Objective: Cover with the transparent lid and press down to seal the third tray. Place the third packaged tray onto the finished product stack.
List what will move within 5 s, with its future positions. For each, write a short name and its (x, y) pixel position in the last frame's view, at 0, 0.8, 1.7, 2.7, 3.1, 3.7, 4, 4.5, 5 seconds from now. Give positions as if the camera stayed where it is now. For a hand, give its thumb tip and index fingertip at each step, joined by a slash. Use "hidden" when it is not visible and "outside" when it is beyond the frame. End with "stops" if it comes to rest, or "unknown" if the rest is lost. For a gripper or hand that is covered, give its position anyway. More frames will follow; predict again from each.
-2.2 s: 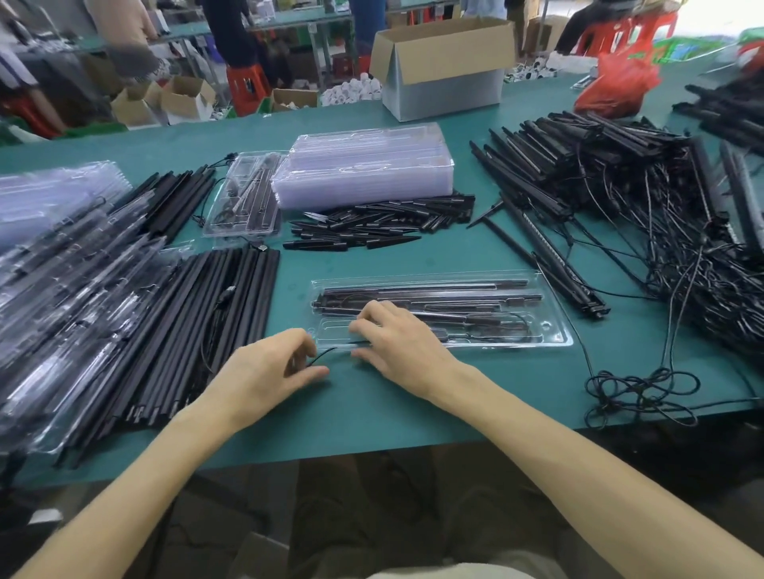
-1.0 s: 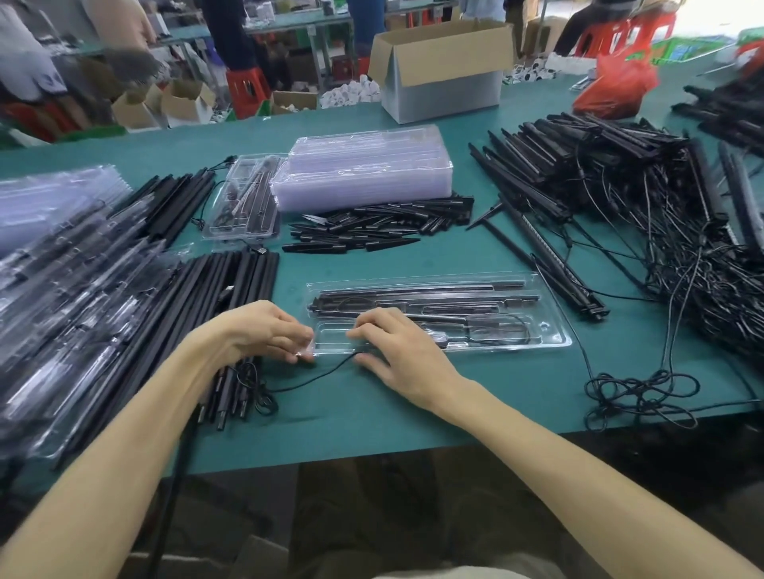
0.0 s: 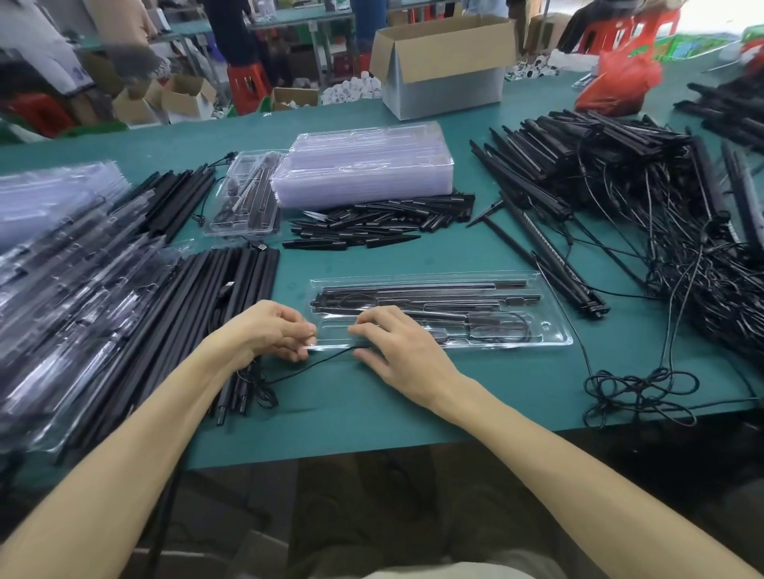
clear plastic tray packed with black parts: (438, 312) (428, 307) (394, 308) (328, 220) (283, 192) (192, 111) (232, 142) (240, 166) (253, 134)
left hand: (317, 331)/(310, 338) (305, 316)/(304, 324) (280, 234)/(287, 240) (219, 138)/(260, 155) (279, 177)/(295, 185) (208, 166)/(217, 168) (223, 169)/(225, 186) (213, 188)/(211, 192) (344, 175)/(344, 174)
right hand: (360, 348)/(359, 328) (376, 336)/(375, 313) (445, 328)/(448, 335) (394, 283)/(394, 294) (337, 261)/(348, 269) (283, 230)/(283, 238) (331, 284)/(333, 280) (329, 279)/(324, 283) (327, 278)/(323, 282)

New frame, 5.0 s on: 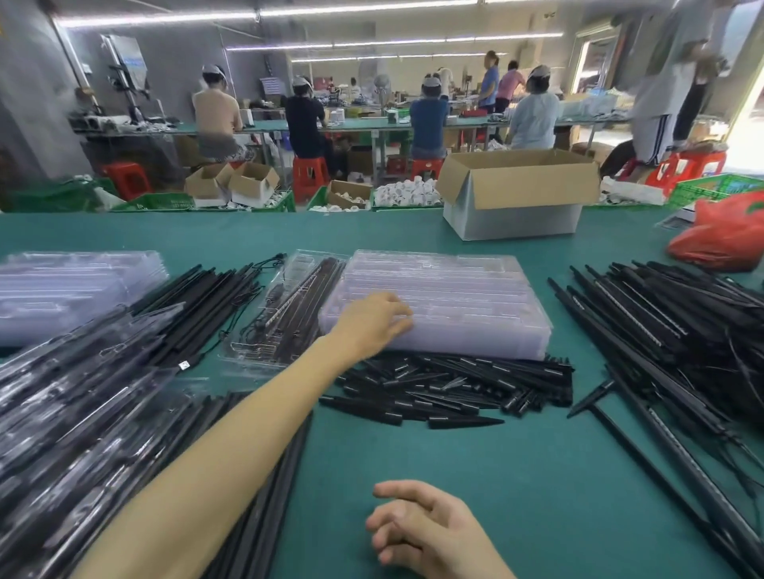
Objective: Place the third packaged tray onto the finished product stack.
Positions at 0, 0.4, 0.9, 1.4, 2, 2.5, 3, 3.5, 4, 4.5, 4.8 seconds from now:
open clear plastic clamshell tray: (437, 290) (437, 290) (437, 290) (437, 290) (437, 290) (441, 282) (442, 280) (451, 287) (451, 287) (451, 281) (452, 278)
left hand: (411, 322)/(408, 315) (417, 326)/(417, 319) (399, 308)/(412, 320) (402, 311)/(409, 318) (406, 316)/(409, 321) (413, 291)/(413, 295) (427, 281)/(425, 283) (422, 321)/(424, 321) (417, 318)/(425, 321) (416, 295)/(419, 299) (445, 291)/(438, 289)
right hand: (383, 516)/(371, 499) (410, 479)/(401, 453) (469, 443)/(439, 432) (440, 457)/(430, 461) (437, 462)/(424, 465) (430, 473)/(421, 466) (427, 476)/(418, 469) (426, 477)/(416, 469) stops

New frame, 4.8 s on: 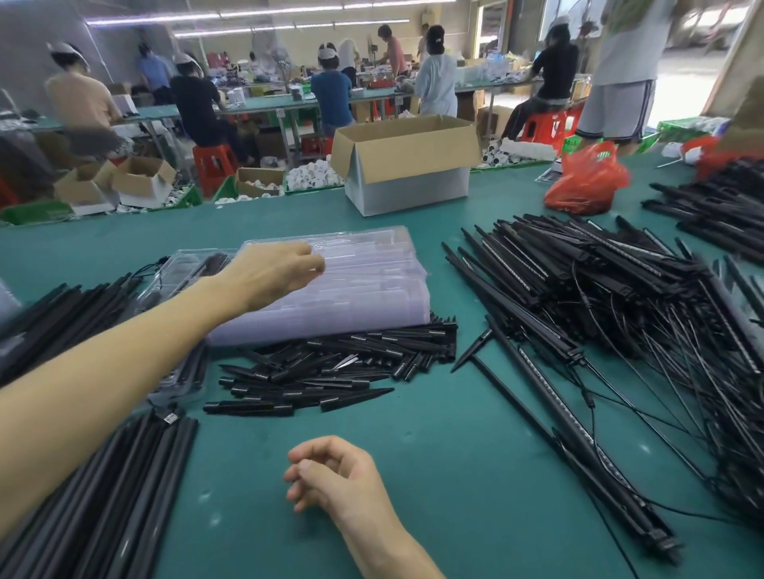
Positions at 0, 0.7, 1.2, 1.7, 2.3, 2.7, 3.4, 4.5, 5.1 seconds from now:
left hand: (317, 273)/(313, 271) (344, 284)/(339, 286) (341, 294)/(339, 291) (336, 302)/(340, 301) (338, 301)/(341, 303) (340, 306)/(340, 305) (333, 299)/(340, 300) (346, 288)/(334, 288) (341, 259)/(327, 266)
right hand: (299, 469)/(293, 462) (303, 470)/(296, 461) (304, 468)/(296, 460) (300, 468)/(293, 461) (302, 467)/(294, 461) (303, 468)/(294, 461) (302, 467)/(293, 460) (303, 468)/(294, 460) (374, 302)/(361, 270)

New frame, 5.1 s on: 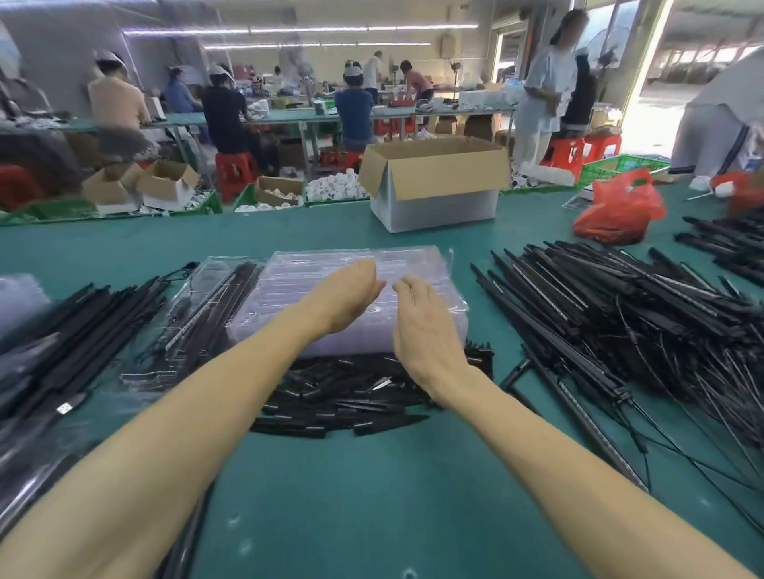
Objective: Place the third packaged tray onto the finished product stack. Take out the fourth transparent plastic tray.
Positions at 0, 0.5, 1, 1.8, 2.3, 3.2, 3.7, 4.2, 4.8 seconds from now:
open clear plastic clamshell tray: (352, 283) (356, 283) (362, 188) outside outside outside stops
black rod: hidden hidden hidden hidden hidden hidden hidden (373, 557) (440, 547)
left hand: (381, 278)/(366, 284) (318, 280)/(320, 291) (315, 207)/(334, 212) outside outside/(397, 540) (173, 551)/(164, 520) (199, 521)/(168, 519) (311, 466)/(314, 488) (359, 531)/(359, 523)
right hand: (414, 324)/(401, 291) (415, 346)/(404, 331) (412, 349)/(404, 329) (664, 510)/(636, 485) outside/(478, 522) outside/(477, 517) outside/(478, 521) outside/(477, 521) (589, 549)/(513, 548)

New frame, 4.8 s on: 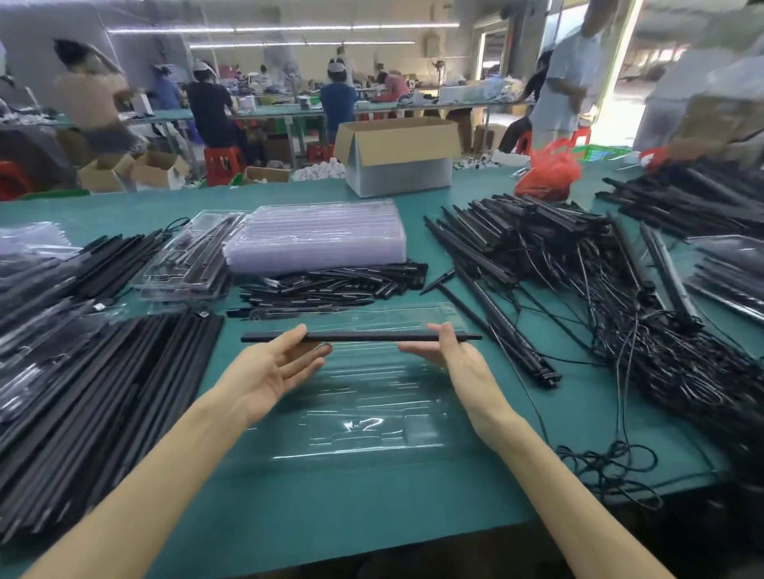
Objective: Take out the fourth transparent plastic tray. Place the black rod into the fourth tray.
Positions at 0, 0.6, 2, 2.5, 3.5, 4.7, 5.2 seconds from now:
black rod: (361, 338) (368, 356) (341, 376) (343, 378) (346, 381) (347, 382) (345, 376)
left hand: (310, 331)/(313, 337) (325, 352)/(323, 356) (343, 376)/(345, 373) (343, 369)/(353, 366) (324, 386)/(336, 375) (321, 385)/(337, 376) (323, 381)/(337, 382)
right hand: (444, 322)/(407, 338) (440, 331)/(419, 356) (437, 342)/(433, 340) (433, 347)/(425, 346) (490, 334)/(487, 325) (497, 285)/(506, 293) (489, 284)/(506, 277)

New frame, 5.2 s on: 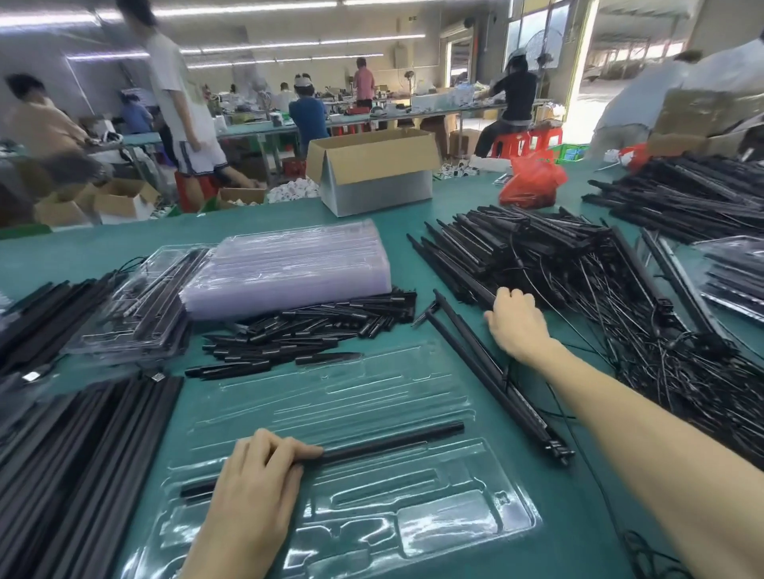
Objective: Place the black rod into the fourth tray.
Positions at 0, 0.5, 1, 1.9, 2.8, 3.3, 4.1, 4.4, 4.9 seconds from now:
black rod: (327, 458) (331, 467) (337, 483) (333, 466) (331, 492) outside stops
black light bar with cable: (466, 282) (491, 247) (430, 187) (519, 284) (540, 310) stops
bundle of black light bars with knotted cable: (493, 376) (493, 376) (493, 376) (493, 376) (515, 414) (479, 396) (487, 542) (476, 433) (430, 462)
left hand: (300, 466)/(319, 459) (299, 469)/(318, 454) (310, 469)/(327, 459) (308, 462)/(327, 449) (303, 473)/(321, 459) outside/(565, 577) (449, 396)/(468, 430) (436, 380)/(453, 407) (432, 475)/(434, 484)
right hand: (487, 311)/(504, 302) (514, 244)/(512, 267) (477, 217)/(467, 238) (537, 311)/(551, 300) (492, 419)/(541, 429) (453, 376)/(468, 392) (522, 379)/(513, 412) (484, 472)/(480, 497) (400, 386)/(422, 417)

